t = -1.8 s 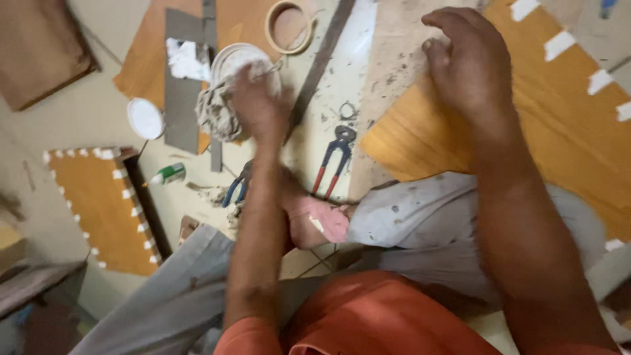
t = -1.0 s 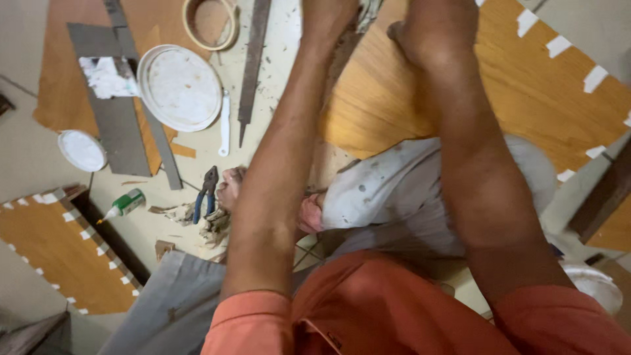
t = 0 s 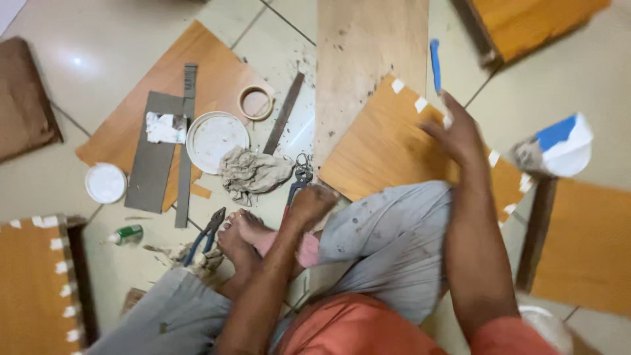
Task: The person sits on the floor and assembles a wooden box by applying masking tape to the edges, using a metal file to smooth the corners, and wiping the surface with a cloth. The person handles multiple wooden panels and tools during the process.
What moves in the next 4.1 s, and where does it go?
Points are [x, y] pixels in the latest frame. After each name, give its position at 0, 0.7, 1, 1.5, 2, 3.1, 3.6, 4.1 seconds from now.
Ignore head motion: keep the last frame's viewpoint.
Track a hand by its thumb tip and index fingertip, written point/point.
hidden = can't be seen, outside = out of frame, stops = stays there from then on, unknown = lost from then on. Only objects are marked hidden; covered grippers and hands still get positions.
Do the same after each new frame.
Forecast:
crumpled off-white cloth: [253, 174] [253, 174] [253, 174] [253, 174] [253, 174] [263, 176] [322, 170] [341, 163]
veneered wooden panel with partly taped edges: [414, 153] [424, 141] [466, 137] [442, 147] [442, 146] [448, 151] [439, 164] [445, 169]
left hand: [335, 197]/[326, 200] [373, 163]/[375, 161] [404, 116]/[407, 123] [383, 128]/[384, 135] [385, 147]/[380, 156] [276, 161]/[255, 146] [313, 161]/[305, 152] [349, 155]/[342, 149]
right hand: [422, 137]/[445, 103] [490, 207]/[484, 225] [540, 182]/[541, 203] [529, 204]/[519, 205] [522, 220]/[514, 215] [511, 222]/[528, 213] [420, 193]/[416, 157] [420, 197]/[411, 164]

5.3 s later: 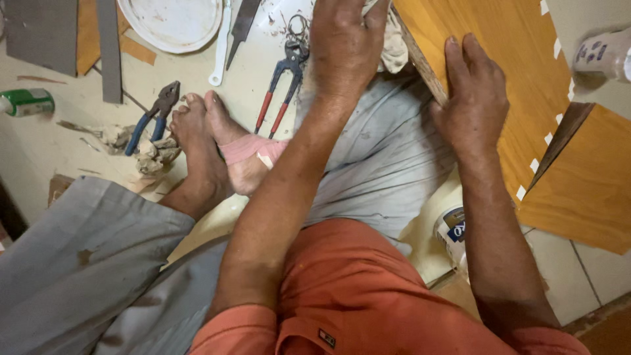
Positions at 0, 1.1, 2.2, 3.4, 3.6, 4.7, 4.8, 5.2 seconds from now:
crumpled off-white cloth: [391, 44] [415, 102] [347, 59] outside outside [453, 141] [452, 153] [453, 171]
veneered wooden panel with partly taped edges: [498, 54] [486, 37] [489, 51] [494, 31] [469, 48] [463, 54] [469, 61] [469, 63]
left hand: [385, 1]/outside [418, 84]/[420, 66] [336, 30]/[328, 23] [365, 4]/[369, 0] outside [452, 159]/[455, 137] [457, 190]/[471, 173] [461, 220]/[466, 216]
right hand: [439, 101]/[453, 46] [450, 76]/[452, 41] [422, 133]/[426, 120] [451, 134]/[479, 110] [475, 159]/[497, 138] [489, 178]/[482, 168] [493, 179]/[483, 167] [489, 178]/[472, 167]

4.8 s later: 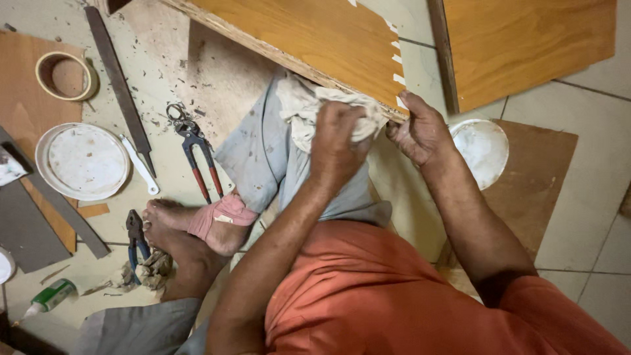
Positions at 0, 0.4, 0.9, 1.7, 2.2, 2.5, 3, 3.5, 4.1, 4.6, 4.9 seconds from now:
crumpled off-white cloth: [325, 110] [345, 120] [199, 58] [227, 115] [217, 123] stops
veneered wooden panel with partly taped edges: [296, 35] [294, 37] [318, 48] [296, 11] [304, 6] [308, 2] [307, 2] [277, 9] [283, 4] stops
roll of masking tape: [67, 76] [67, 76] [67, 76] [67, 76] [67, 76] [67, 76] [67, 76] [98, 93] [359, 135] [382, 139] [383, 142]
left hand: [370, 129]/[361, 110] [393, 149]/[393, 143] [213, 82]/[209, 74] [220, 113]/[206, 106] [166, 137]/[168, 144] [178, 138]/[175, 134] [110, 81]/[97, 74] [122, 108]/[94, 101] [360, 167]/[358, 135] [388, 141]/[379, 130] [385, 112]/[387, 124]
right hand: [405, 95]/[393, 91] [398, 98]/[381, 100] [400, 101]/[380, 101] [421, 78]/[402, 80] [422, 80]/[404, 77] [426, 75]/[411, 69] [430, 80]/[425, 71] [412, 103]/[415, 87] [387, 149]/[390, 120] [400, 123]/[404, 121] [395, 97]/[399, 94]

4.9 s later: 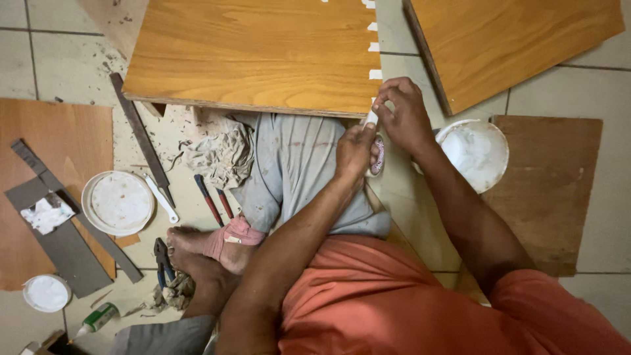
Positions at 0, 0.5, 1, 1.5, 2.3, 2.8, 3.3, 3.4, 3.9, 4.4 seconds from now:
veneered wooden panel with partly taped edges: [256, 47] [258, 58] [257, 58] [254, 63] [257, 56] [257, 56] [256, 55] [257, 56] [242, 45] [223, 24]
roll of masking tape: [375, 153] [372, 151] [372, 152] [391, 152] [344, 155] [347, 144] [350, 143] [350, 142] [344, 137] [327, 126]
left hand: [372, 124]/[377, 135] [369, 123]/[377, 135] [367, 123]/[375, 122] [376, 125]/[388, 124] [347, 139]/[356, 135] [352, 137]/[350, 125] [348, 109]/[355, 116] [346, 109]/[352, 110] [339, 105]/[347, 100] [329, 93]/[339, 93]
right hand: [378, 109]/[381, 106] [369, 102]/[381, 77] [367, 122]/[369, 92] [367, 119]/[365, 94] [370, 127]/[367, 97] [347, 117]/[350, 114] [338, 90]/[344, 80] [337, 88]/[342, 68] [346, 112]/[337, 80] [343, 101]/[320, 61]

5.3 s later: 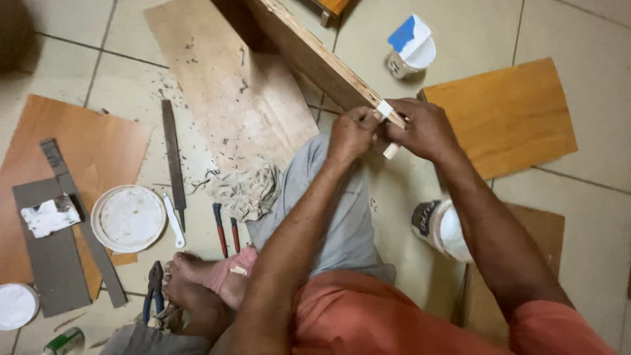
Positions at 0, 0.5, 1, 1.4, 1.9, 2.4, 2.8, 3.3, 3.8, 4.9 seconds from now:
veneered wooden panel with partly taped edges: [320, 57] [287, 57] [280, 53] [272, 68] [284, 120] [294, 125] [294, 125] [294, 125] [303, 126] [302, 128]
roll of masking tape: [373, 136] [354, 152] [351, 146] [301, 158] [273, 186] [306, 197] [313, 195] [306, 214] [312, 217] [312, 212]
left hand: [378, 114]/[378, 118] [360, 130]/[367, 134] [362, 115]/[371, 117] [294, 134]/[302, 133] [276, 182]/[279, 177] [320, 208]/[309, 176] [315, 200]/[292, 179] [311, 179]/[320, 187] [315, 185]/[321, 190] [313, 184]/[320, 189]
right hand: [388, 125]/[381, 102] [367, 127]/[377, 117] [363, 119]/[373, 111] [354, 147]/[360, 133] [348, 193]/[343, 175] [327, 190]/[322, 178] [318, 179]/[323, 178] [317, 170]/[324, 169] [313, 177]/[321, 156] [314, 185]/[311, 152]

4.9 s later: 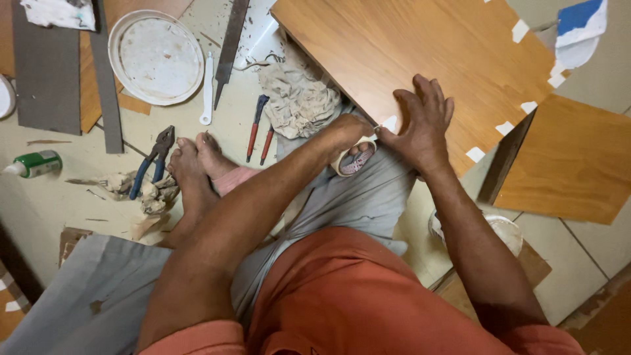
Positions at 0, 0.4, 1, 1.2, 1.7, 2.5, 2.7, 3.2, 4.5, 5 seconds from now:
veneered wooden panel with partly taped edges: [419, 64] [418, 62] [424, 51] [424, 51] [424, 51] [422, 43] [421, 44] [422, 49] [426, 36] [428, 37]
roll of masking tape: [355, 157] [356, 155] [350, 144] [356, 122] hidden hidden hidden [330, 124] [338, 93] [324, 112]
left hand: [373, 130]/[375, 138] [387, 113]/[390, 124] [354, 120]/[354, 103] [359, 122]/[357, 89] [352, 99]/[346, 100] [357, 97]/[352, 99] [353, 95]/[349, 101] [352, 96]/[353, 98] [343, 95]/[331, 57] [339, 74]/[335, 89]
right hand: [380, 132]/[398, 95] [381, 130]/[398, 95] [364, 119]/[367, 93] [363, 108]/[367, 104] [365, 85]/[374, 87] [361, 91]/[383, 58] [358, 99]/[377, 57] [354, 100]/[370, 59] [347, 73]/[353, 70] [340, 60]/[357, 54]

